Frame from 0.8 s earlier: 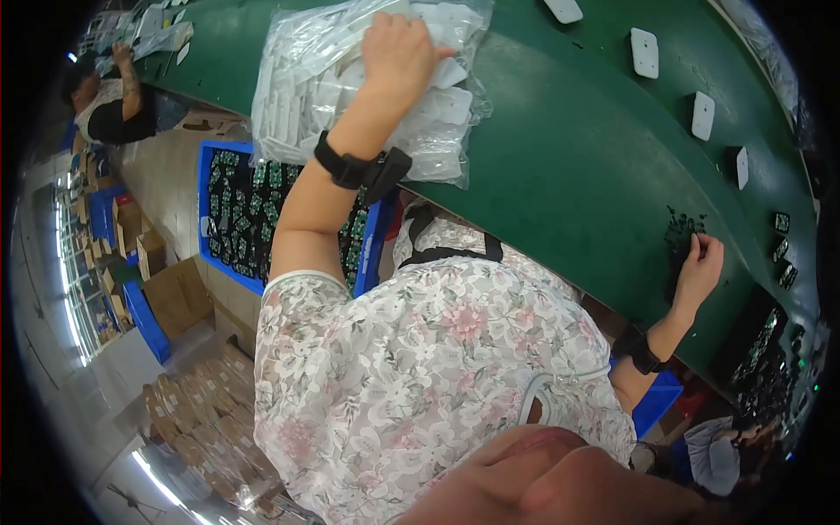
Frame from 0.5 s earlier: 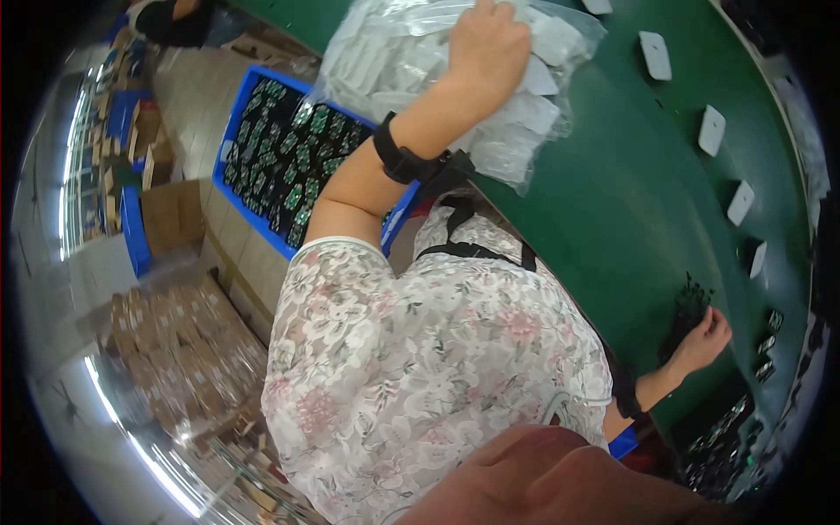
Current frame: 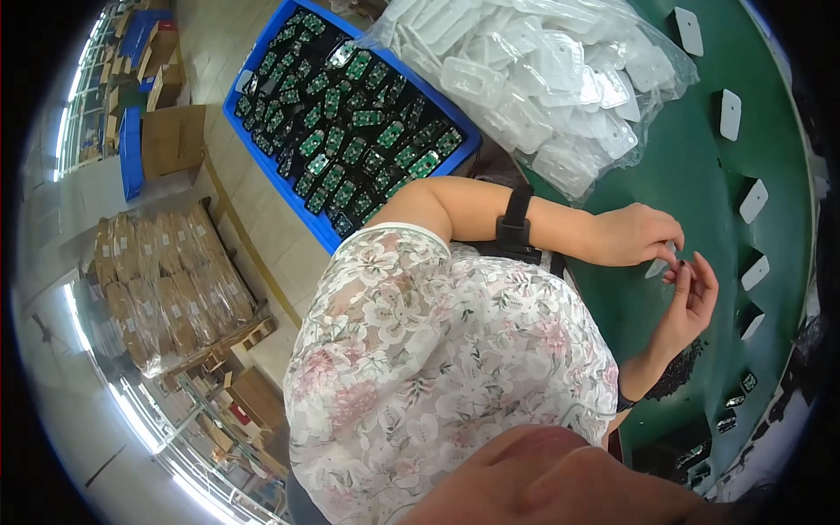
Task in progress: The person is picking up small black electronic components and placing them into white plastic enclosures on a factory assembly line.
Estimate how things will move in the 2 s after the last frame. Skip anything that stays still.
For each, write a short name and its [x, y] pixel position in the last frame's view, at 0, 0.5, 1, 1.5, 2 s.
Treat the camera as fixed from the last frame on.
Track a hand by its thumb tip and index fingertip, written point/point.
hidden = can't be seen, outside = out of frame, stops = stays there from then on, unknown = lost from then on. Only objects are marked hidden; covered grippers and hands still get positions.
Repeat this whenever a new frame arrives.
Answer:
white plastic enclosure cover: [660, 261] [673, 263] [671, 247] [668, 248] [657, 260]
small black component: [682, 262] [682, 261] [672, 247] hidden hidden
left hand: [670, 254]/[681, 247] [669, 250]/[676, 245] [659, 247]/[665, 241] [658, 251]/[659, 247] [656, 255]/[657, 254]
right hand: [689, 269]/[698, 254] [677, 262]/[680, 257] [668, 262]/[672, 263] [663, 255]/[661, 257] [653, 264]/[659, 267]

